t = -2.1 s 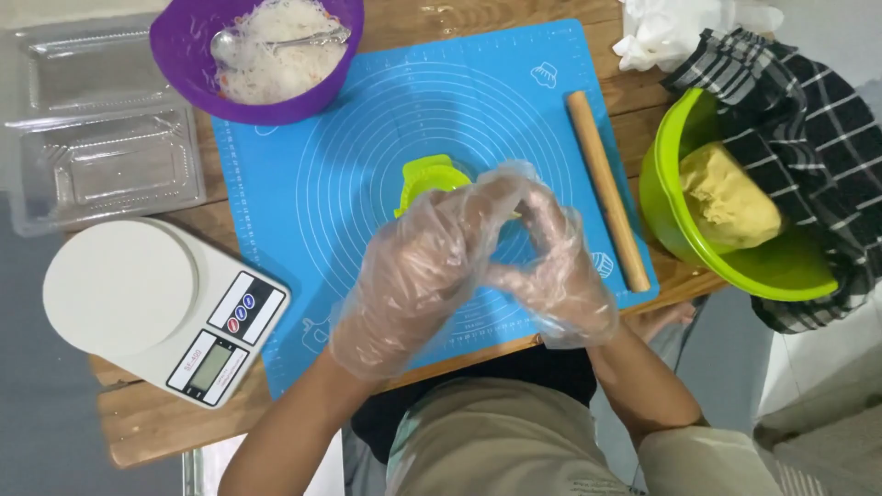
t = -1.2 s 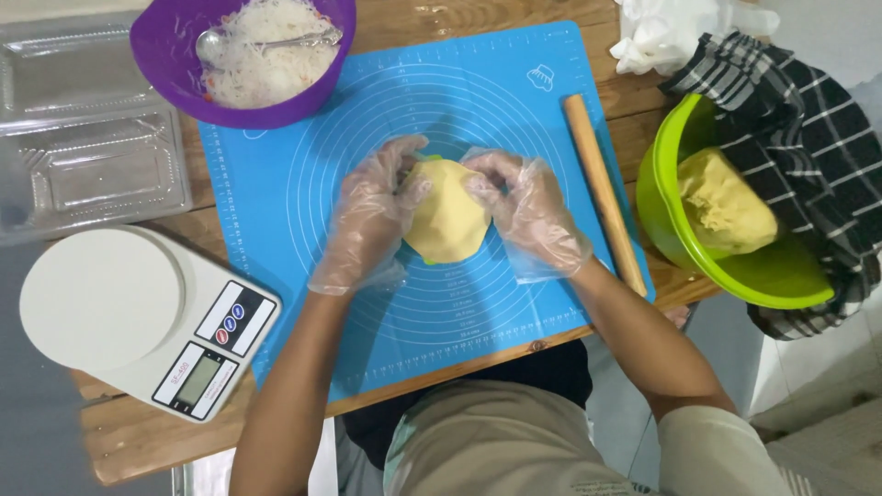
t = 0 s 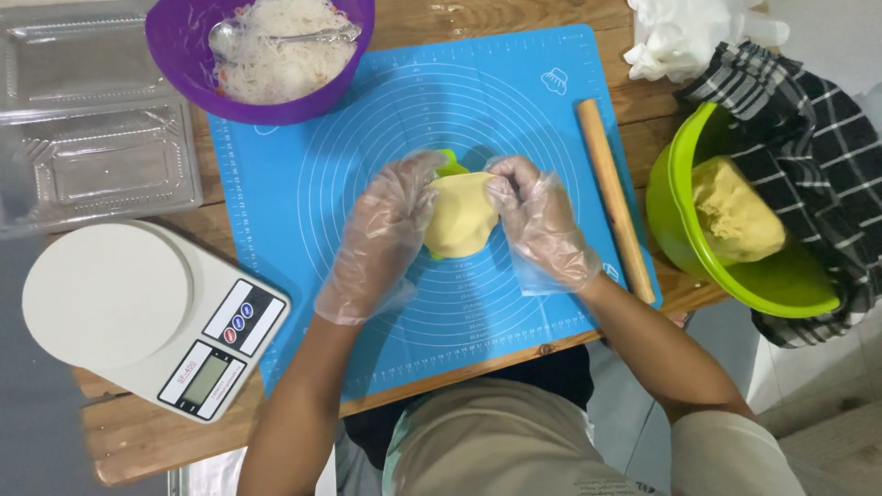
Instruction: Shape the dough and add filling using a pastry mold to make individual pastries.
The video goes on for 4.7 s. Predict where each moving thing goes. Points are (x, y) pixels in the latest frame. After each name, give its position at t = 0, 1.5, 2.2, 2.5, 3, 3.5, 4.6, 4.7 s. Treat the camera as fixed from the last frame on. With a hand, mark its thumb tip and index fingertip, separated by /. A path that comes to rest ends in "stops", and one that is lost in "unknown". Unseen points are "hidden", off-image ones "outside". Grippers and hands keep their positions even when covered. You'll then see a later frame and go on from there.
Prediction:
flat round dough wrapper: (460, 214) (444, 201) (441, 212) (444, 214) (441, 215) (436, 216) (434, 226) (439, 225)
green plastic pastry mold: (445, 204) (445, 204) (445, 204) (445, 204) (445, 204) (445, 204) (435, 228) (436, 228)
left hand: (449, 193)/(447, 173) (414, 170)/(417, 143) (447, 222)/(433, 166) (444, 267)/(433, 168) (431, 275)/(429, 168) (421, 222)/(423, 175) (422, 258)/(429, 194) (421, 254)/(426, 194)
right hand: (491, 181)/(484, 179) (459, 160)/(453, 162) (480, 195)/(465, 156) (484, 203)/(456, 147) (453, 201)/(441, 148) (452, 214)/(432, 166) (430, 289)/(419, 227) (429, 286)/(411, 236)

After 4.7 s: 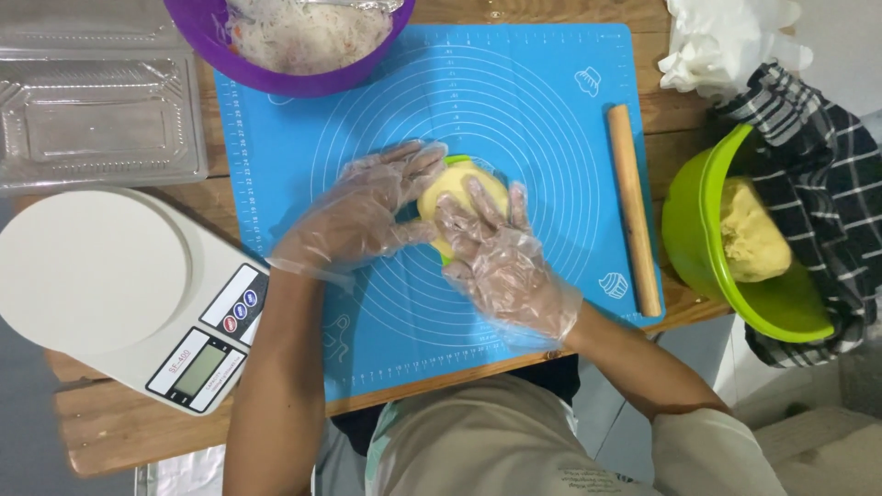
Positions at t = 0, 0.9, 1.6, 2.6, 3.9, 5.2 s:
flat round dough wrapper: (462, 207) (454, 215) (457, 227) (453, 234) stops
green plastic pastry mold: (456, 209) (454, 217) (454, 226) (450, 232) stops
left hand: (445, 237)/(452, 173) (426, 209)/(442, 170) (440, 211)/(447, 182) (437, 267)/(454, 183) (470, 291)/(448, 186) (462, 296)/(447, 186)
right hand: (443, 270)/(429, 216) (460, 275)/(431, 223) (465, 278)/(446, 222) (463, 292)/(429, 249) (482, 292)/(446, 253) (468, 278)/(451, 215)

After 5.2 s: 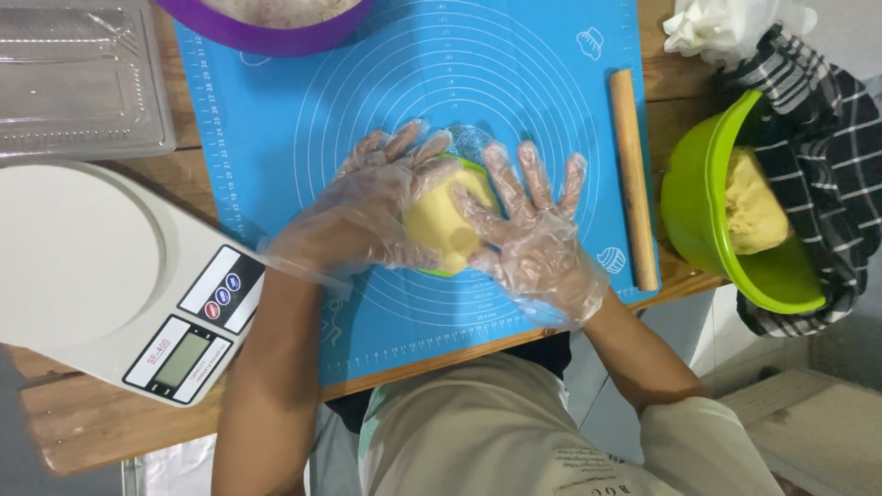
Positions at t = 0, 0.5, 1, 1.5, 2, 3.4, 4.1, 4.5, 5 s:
left hand: (462, 280)/(443, 160) (468, 282)/(444, 161) (457, 278)/(438, 163) (463, 268)/(447, 170) (432, 237)/(445, 169) (448, 272)/(434, 171) (427, 271)/(457, 150) (437, 274)/(458, 160) (442, 276)/(464, 164)
right hand: (465, 259)/(447, 192) (455, 251)/(443, 190) (452, 247)/(437, 189) (429, 252)/(425, 193) (434, 267)/(429, 201) (463, 293)/(425, 247) (458, 294)/(440, 232) (459, 286)/(442, 229) (466, 288)/(447, 232)

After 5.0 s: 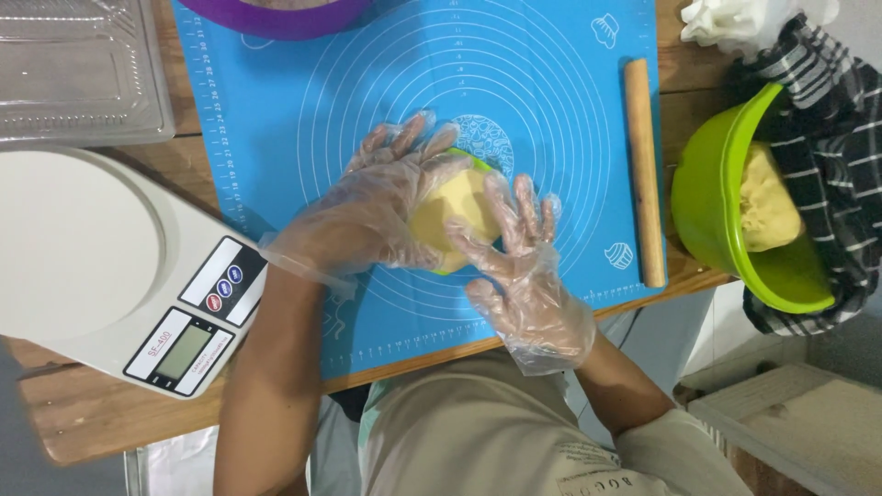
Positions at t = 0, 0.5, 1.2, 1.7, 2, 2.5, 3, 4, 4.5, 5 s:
left hand: (446, 271)/(470, 156) (454, 272)/(472, 159) (442, 274)/(469, 163) (448, 278)/(467, 166) (449, 282)/(467, 163) (452, 276)/(469, 161) (455, 279)/(475, 165) (473, 283)/(476, 165) (453, 283)/(470, 160) (458, 270)/(470, 163)
right hand: (471, 285)/(452, 227) (476, 286)/(445, 242) (483, 277)/(462, 226) (483, 259)/(471, 210) (483, 269)/(471, 207) (472, 262)/(469, 198) (477, 258)/(465, 197) (450, 258)/(456, 198) (438, 277)/(447, 204) (452, 293)/(429, 234)

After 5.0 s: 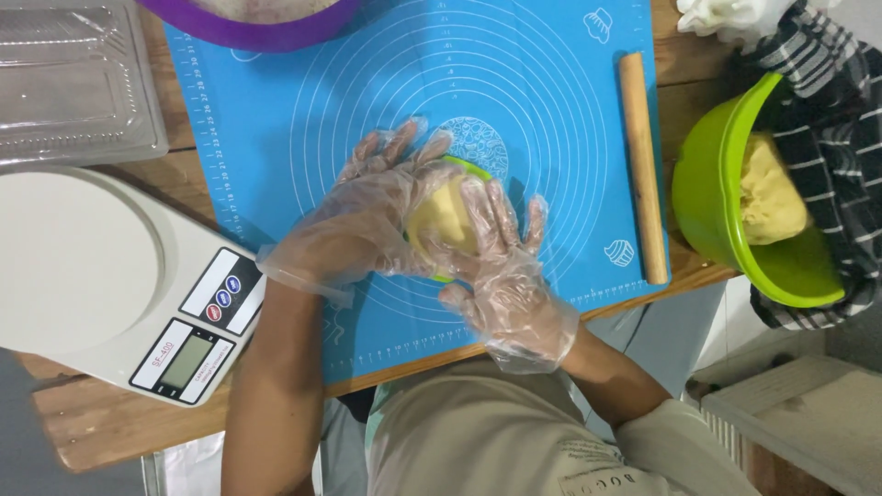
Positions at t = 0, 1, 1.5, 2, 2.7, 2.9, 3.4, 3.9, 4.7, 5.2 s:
left hand: (451, 269)/(460, 161) (444, 283)/(457, 160) (452, 284)/(460, 162) (453, 281)/(460, 163) (457, 252)/(462, 156) (456, 275)/(460, 151) (448, 275)/(442, 129) (401, 203)/(423, 212) (371, 216)/(367, 224) (369, 208)/(376, 223)
right hand: (443, 293)/(420, 234) (454, 277)/(441, 225) (456, 264)/(449, 200) (458, 257)/(450, 196) (423, 253)/(430, 196) (421, 261)/(424, 196) (434, 274)/(436, 204) (411, 272)/(417, 200) (409, 292)/(405, 219) (417, 296)/(414, 220)

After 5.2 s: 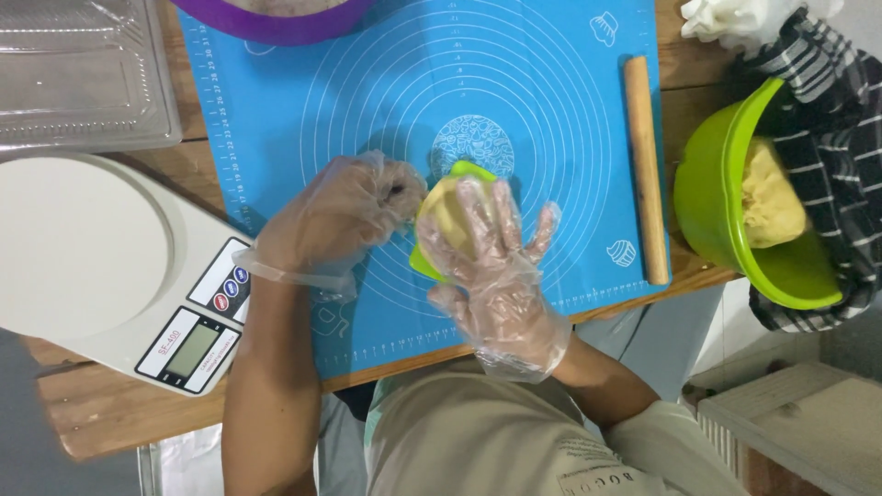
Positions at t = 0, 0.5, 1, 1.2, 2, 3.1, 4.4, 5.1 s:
left hand: (381, 208)/(389, 222) (424, 206)/(436, 204) (433, 244)/(443, 207) (426, 242)/(438, 201) (429, 191)/(443, 174) (453, 258)/(465, 191) (501, 285)/(470, 155) (502, 268)/(470, 156)
right hand: (427, 296)/(426, 220) (461, 260)/(467, 197) (459, 266)/(477, 196) (463, 270)/(479, 194) (469, 276)/(466, 210) (468, 270)/(464, 212) (455, 274)/(482, 201) (469, 284)/(446, 234)

